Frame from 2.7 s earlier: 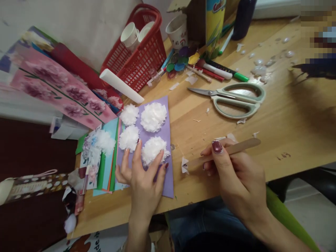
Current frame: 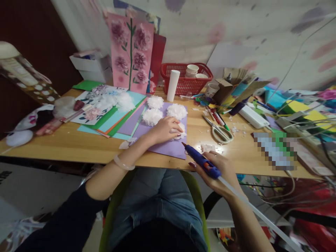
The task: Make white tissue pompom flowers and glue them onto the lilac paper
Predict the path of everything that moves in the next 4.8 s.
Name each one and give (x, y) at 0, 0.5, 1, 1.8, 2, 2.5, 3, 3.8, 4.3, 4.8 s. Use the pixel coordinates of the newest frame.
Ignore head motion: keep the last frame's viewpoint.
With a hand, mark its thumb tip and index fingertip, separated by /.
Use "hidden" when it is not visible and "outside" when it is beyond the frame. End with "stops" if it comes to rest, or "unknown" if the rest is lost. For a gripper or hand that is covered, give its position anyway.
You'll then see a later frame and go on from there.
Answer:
blue hot glue gun: (203, 162) (189, 154) (188, 151) stops
right hand: (192, 161)/(202, 167) (182, 153)/(191, 158) (181, 149)/(191, 156) (181, 150)/(192, 157) (181, 149)/(192, 156) (180, 148)/(192, 156) (182, 149)/(193, 157) (183, 150)/(194, 158) (182, 149)/(193, 156) (185, 151)/(197, 157)

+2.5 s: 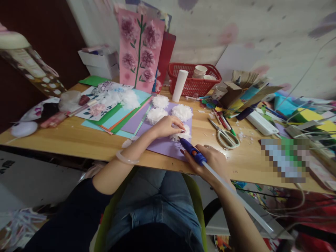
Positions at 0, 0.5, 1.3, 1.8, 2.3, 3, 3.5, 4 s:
left hand: (182, 131)/(186, 131) (182, 131)/(185, 131) (183, 131)/(185, 132) (182, 131)/(185, 131) (183, 133)/(186, 132) (182, 131)/(184, 131) (179, 119)/(179, 126) (177, 121)/(179, 126)
right hand: (185, 150)/(196, 160) (187, 152)/(198, 161) (187, 153)/(198, 162) (186, 152)/(197, 161) (189, 154)/(201, 162) (188, 153)/(201, 161) (187, 154)/(201, 161) (191, 152)/(205, 160)

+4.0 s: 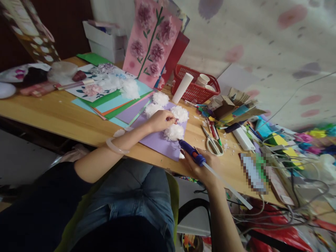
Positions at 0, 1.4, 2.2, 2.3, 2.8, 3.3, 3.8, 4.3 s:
blue hot glue gun: (192, 153) (196, 155) (200, 154) (199, 153) (199, 154) (203, 152) (204, 156) (195, 154)
left hand: (174, 120)/(175, 125) (172, 121)/(171, 125) (173, 121)/(168, 127) stops
right hand: (182, 152)/(193, 162) (186, 152)/(188, 159) (188, 151)/(192, 160) (187, 151)/(191, 160) (187, 151)/(187, 159) (191, 147)/(194, 160) (192, 150)/(194, 162) (184, 152)/(191, 160)

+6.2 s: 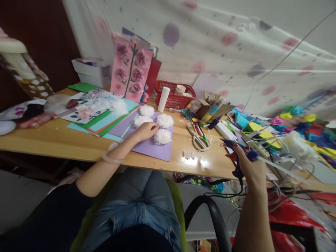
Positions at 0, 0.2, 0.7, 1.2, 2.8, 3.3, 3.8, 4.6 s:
wooden craft stick: hidden hidden hidden (282, 217) hidden hidden (201, 149) (180, 146)
blue hot glue gun: (224, 152) (239, 156) (229, 156) stops
small white tissue piece: hidden hidden hidden hidden hidden (117, 90) (130, 96) (163, 142)
left hand: (157, 128)/(158, 133) (158, 128)/(159, 130) (157, 126)/(158, 126) (146, 120)/(152, 116) (116, 92)/(114, 89) (117, 87)/(115, 87) (131, 100)/(129, 99) (161, 138)/(161, 140)

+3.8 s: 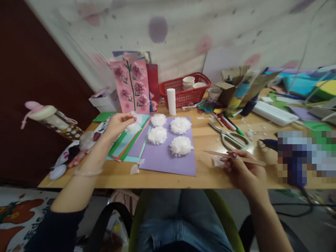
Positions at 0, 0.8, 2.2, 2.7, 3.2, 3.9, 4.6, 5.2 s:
wooden craft stick: (235, 157) (202, 160) (220, 157) (222, 158) (213, 157) (200, 155) (200, 157) (190, 153)
small white tissue piece: (134, 115) (181, 154) hidden hidden hidden hidden hidden hidden
small white tissue piece: hidden hidden hidden hidden (134, 111) (174, 163) (179, 154) hidden
left hand: (136, 120)/(134, 118) (178, 150)/(179, 152) (112, 124)/(115, 127) (121, 114)/(120, 113) (135, 106)/(132, 105) (172, 161)/(170, 162) (179, 148)/(179, 150) (171, 158)/(169, 145)
right hand: (230, 153)/(228, 153) (199, 158)/(195, 160) (221, 151)/(220, 155) (220, 154)/(222, 157) unknown

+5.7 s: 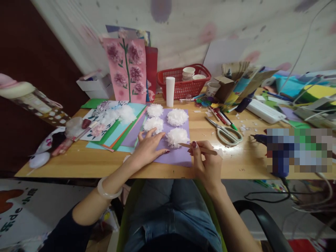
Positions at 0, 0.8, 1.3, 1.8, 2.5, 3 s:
wooden craft stick: (197, 148) (202, 154) (216, 152) (217, 151) (219, 150) (210, 156)
small white tissue piece: hidden hidden hidden hidden (139, 122) (183, 150)
left hand: (168, 149)/(167, 136) (168, 149)/(167, 135) (121, 111)/(123, 116) (114, 110)/(112, 109) (139, 120)/(136, 118) (179, 145)/(181, 147)
right hand: (194, 145)/(191, 148) (198, 150)/(193, 152) (213, 145)/(208, 149) unknown

